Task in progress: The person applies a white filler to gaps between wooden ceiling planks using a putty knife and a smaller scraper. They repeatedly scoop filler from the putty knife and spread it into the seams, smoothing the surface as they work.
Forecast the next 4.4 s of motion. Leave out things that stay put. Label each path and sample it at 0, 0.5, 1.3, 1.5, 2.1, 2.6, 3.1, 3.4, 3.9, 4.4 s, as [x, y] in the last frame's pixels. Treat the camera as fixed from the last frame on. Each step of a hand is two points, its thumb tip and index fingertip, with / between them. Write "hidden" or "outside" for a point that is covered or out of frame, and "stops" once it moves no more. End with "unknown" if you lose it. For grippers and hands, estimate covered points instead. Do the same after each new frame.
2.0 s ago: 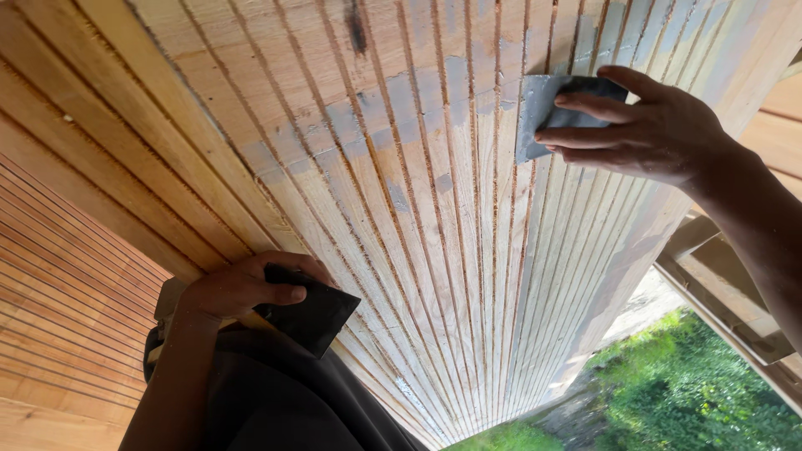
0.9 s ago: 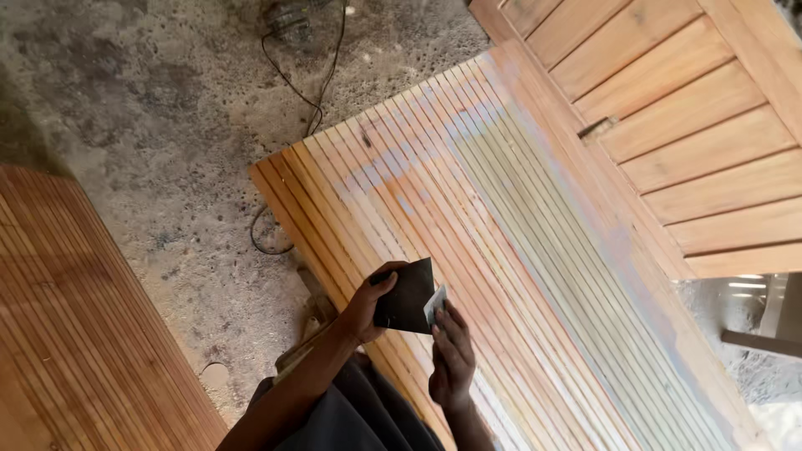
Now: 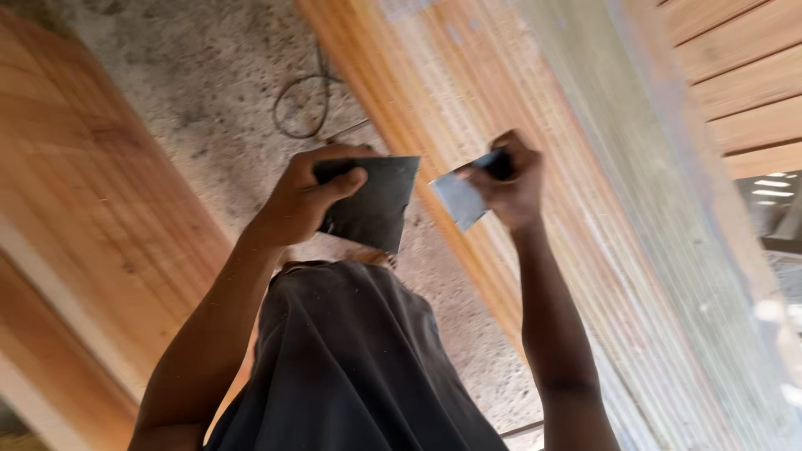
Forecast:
wide dark metal scraper: [372, 200] [241, 126] outside outside outside outside outside outside outside outside
smaller blue-grey metal scraper: [466, 193] [311, 181] hidden hidden hidden hidden outside outside outside outside
left hand: [362, 178]/[374, 164] [223, 92]/[239, 112] outside outside outside outside outside outside outside outside
right hand: [452, 172]/[487, 161] [315, 159]/[346, 164] [396, 168]/[413, 192] [369, 139]/[378, 168] outside outside outside outside outside outside

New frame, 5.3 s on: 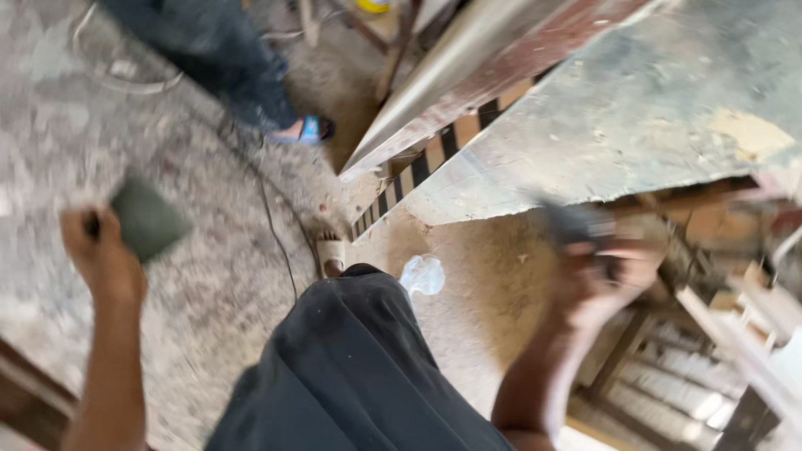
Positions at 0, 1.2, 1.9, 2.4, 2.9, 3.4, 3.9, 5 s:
wide dark metal scraper: [145, 218] [203, 50] outside [276, 4] [267, 7] [256, 15] [252, 23] [263, 5]
smaller blue-grey metal scraper: [575, 228] [358, 140] [357, 21] outside [366, 2] [366, 6] [363, 22] [361, 18]
left hand: [110, 205]/[101, 221] [190, 27]/[177, 36] outside outside outside/[250, 3] [243, 3]/[238, 12] [241, 7]/[235, 14] outside/[248, 1]
right hand: [590, 245]/[601, 240] [364, 141]/[370, 134] outside outside outside outside [384, 10]/outside [392, 10]/outside

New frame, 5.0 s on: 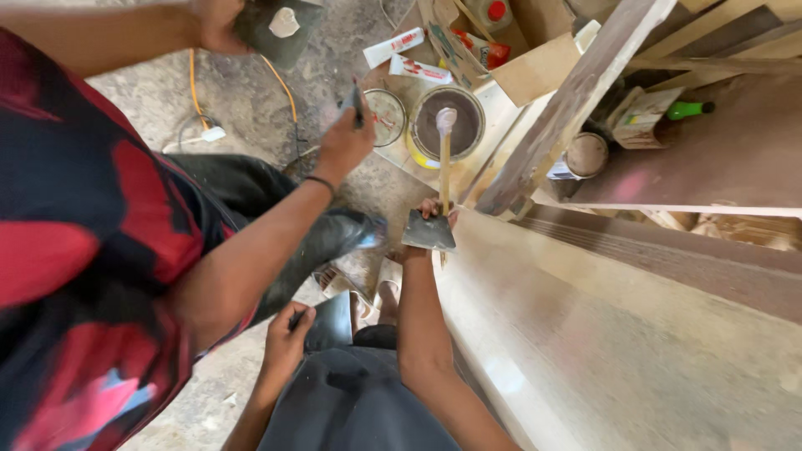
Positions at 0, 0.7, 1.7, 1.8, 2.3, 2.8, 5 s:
wide dark metal scraper: [327, 322] [404, 182] [304, 238] [281, 245] [210, 269] [212, 236] [293, 87]
smaller blue-grey metal scraper: [429, 232] [497, 338] hidden hidden hidden hidden hidden
wooden stirring stick: [445, 179] [509, 226] [428, 267] [411, 261] [380, 252] [367, 235] hidden
left hand: [314, 311]/[312, 320] [384, 160]/[389, 155] [256, 190]/[278, 203] [230, 196]/[256, 213] [156, 229]/[185, 235] [146, 203]/[170, 199] [224, 50]/[263, 53]
right hand: [465, 213]/[450, 206] [553, 291]/[532, 284] [495, 313]/[475, 302] [482, 312]/[468, 301] [421, 295]/[412, 264] [426, 289]/[397, 275] unknown

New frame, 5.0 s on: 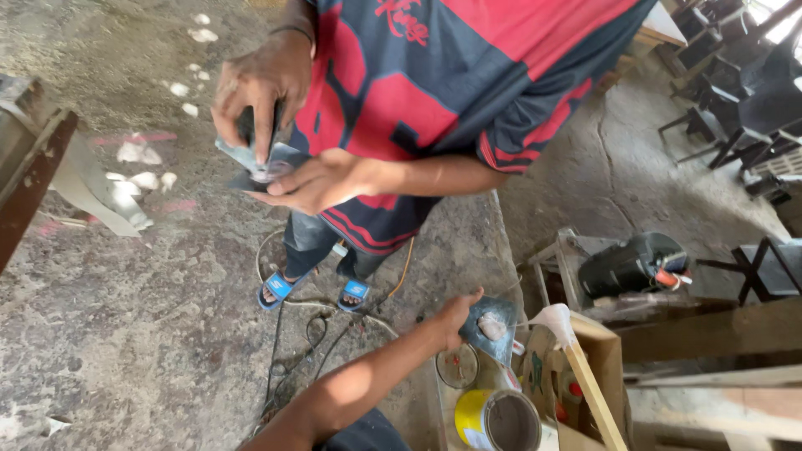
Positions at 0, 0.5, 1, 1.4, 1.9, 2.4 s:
wide dark metal scraper: [490, 328] [509, 356] [448, 362] [421, 368] [411, 355] [380, 326]
smaller blue-grey metal scraper: hidden outside outside outside outside [447, 400]
wooden stirring stick: hidden outside outside outside [511, 384] [511, 384]
left hand: [481, 286]/[492, 302] [499, 315]/[509, 331] [442, 329]/[454, 345] [414, 333]/[429, 347] [404, 318]/[418, 334] [372, 293]/[386, 311]

